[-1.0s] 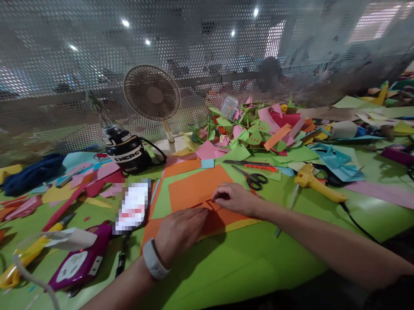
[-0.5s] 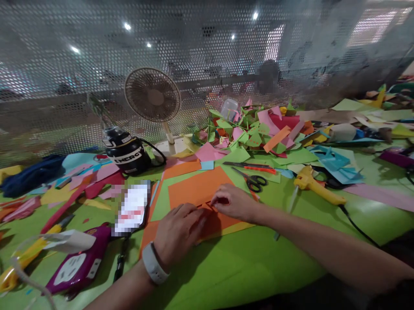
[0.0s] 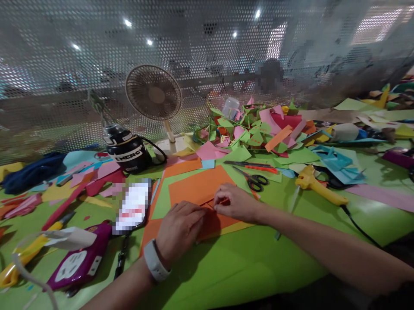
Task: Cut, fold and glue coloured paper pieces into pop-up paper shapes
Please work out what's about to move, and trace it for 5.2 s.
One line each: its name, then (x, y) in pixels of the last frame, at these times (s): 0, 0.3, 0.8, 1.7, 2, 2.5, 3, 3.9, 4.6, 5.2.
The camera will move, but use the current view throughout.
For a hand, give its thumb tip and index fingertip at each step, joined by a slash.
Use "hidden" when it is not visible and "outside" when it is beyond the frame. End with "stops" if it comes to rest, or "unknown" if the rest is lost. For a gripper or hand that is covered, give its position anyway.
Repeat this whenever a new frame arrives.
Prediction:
left hand: (204, 216)/(210, 213) (203, 216)/(211, 214) (202, 218)/(211, 214) (197, 226)/(212, 213) (196, 227)/(211, 213) (198, 227)/(212, 211) (198, 227)/(211, 212) (220, 211)/(207, 227) (208, 222)/(190, 236) (196, 206)/(186, 216)
right hand: (217, 208)/(217, 210) (216, 206)/(217, 209) (217, 206)/(216, 209) (220, 208)/(218, 210) (216, 203)/(217, 202) (213, 207)/(227, 209) (209, 215)/(224, 213) (212, 213)/(222, 215) (210, 215)/(224, 213) (218, 195)/(220, 194)

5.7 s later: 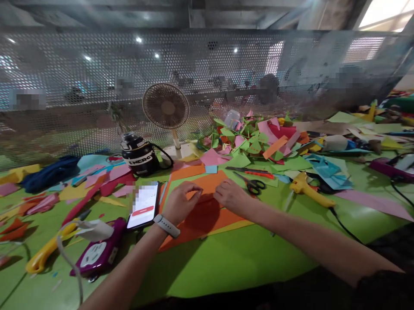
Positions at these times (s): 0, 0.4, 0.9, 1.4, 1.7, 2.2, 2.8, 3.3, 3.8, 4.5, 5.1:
folded orange paper piece: (207, 195) (212, 186) (211, 187) (229, 199) (220, 206) (209, 204) (212, 201) (219, 199) stops
left hand: (201, 191)/(202, 191) (204, 187)/(208, 189) (206, 186)/(207, 187) (175, 194)/(206, 186) (225, 211)/(219, 217) (212, 193)/(212, 195) (217, 194)/(215, 202) (221, 199)/(222, 202) (222, 200)/(220, 206) (222, 198)/(220, 207) (220, 197)/(216, 208)
right hand: (219, 196)/(217, 197) (224, 184)/(222, 188) (219, 184)/(213, 178) (234, 192)/(236, 195) (221, 198)/(218, 195) (219, 197)/(213, 196) (218, 193)/(217, 194) (218, 191)/(219, 191) (216, 191)/(216, 194) (215, 191)/(215, 178) (216, 186)/(217, 194)

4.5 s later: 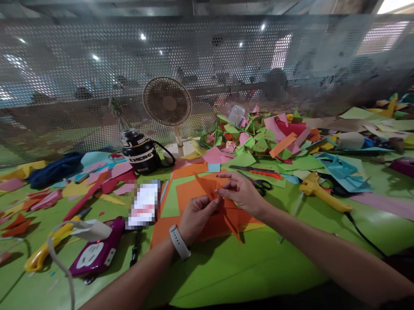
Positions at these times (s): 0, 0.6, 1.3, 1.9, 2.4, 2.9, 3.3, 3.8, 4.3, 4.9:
folded orange paper piece: (220, 201) (220, 202) (221, 200) (218, 209) (214, 210) (213, 206) (213, 206) (211, 199) stops
left hand: (225, 200)/(222, 209) (222, 199)/(218, 210) (223, 198)/(220, 208) (222, 203)/(218, 209) (220, 205)/(214, 212) (214, 205)/(207, 207) (213, 206)/(209, 205) (213, 197)/(210, 202) stops
right hand: (217, 192)/(217, 177) (218, 187)/(219, 195) (217, 188)/(222, 196) (217, 191)/(222, 198) (219, 203)/(226, 207) (220, 199)/(225, 204) (222, 195)/(223, 201) (216, 196)/(223, 198) (215, 195)/(219, 205) (218, 197)/(210, 196)

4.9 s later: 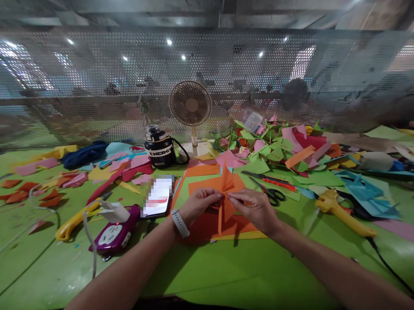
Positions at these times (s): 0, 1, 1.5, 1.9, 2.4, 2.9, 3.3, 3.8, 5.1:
right hand: (231, 200)/(223, 197) (230, 199)/(230, 191) (231, 202)/(223, 196) (230, 200)/(225, 195) (232, 205)/(223, 202) (234, 204)/(224, 201) (233, 206)/(228, 203) (230, 214)/(225, 211) (224, 209)/(230, 214)

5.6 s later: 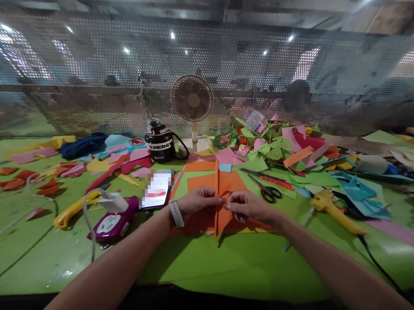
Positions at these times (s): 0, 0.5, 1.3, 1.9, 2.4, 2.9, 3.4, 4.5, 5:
folded orange paper piece: (221, 202) (225, 203) (225, 196) (225, 193) (221, 189) (220, 186) stops
left hand: (227, 202)/(215, 207) (226, 202)/(214, 204) (223, 194)/(216, 199) (223, 189)/(216, 196) (220, 185)/(218, 189) (222, 186)/(218, 191) (223, 189)/(223, 192) (229, 195)/(228, 198) (229, 196)/(230, 196)
right hand: (223, 208)/(230, 212) (231, 206)/(234, 208) (238, 193)/(239, 200) (236, 193)/(235, 196) (233, 202)/(218, 202) (225, 207)/(219, 204) (225, 195)/(228, 203) (226, 199)/(228, 206) (226, 200)/(228, 207)

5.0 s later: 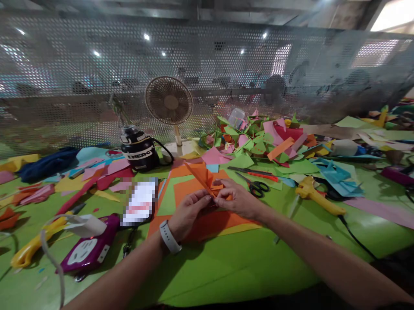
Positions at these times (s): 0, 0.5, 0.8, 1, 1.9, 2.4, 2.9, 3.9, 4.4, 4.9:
left hand: (216, 197)/(217, 197) (215, 198)/(217, 197) (215, 198)/(217, 198) (215, 198)/(216, 198) (215, 198)/(216, 200) (214, 198)/(214, 199) (217, 198)/(215, 203) (211, 190)/(210, 191) (209, 190)/(207, 191) (211, 191)/(211, 192)
right hand: (214, 201)/(217, 208) (214, 201)/(218, 209) (215, 201)/(217, 209) (214, 200)/(218, 209) (215, 201)/(219, 210) (214, 202)/(220, 211) (213, 205)/(215, 213) (208, 194)/(209, 197) stops

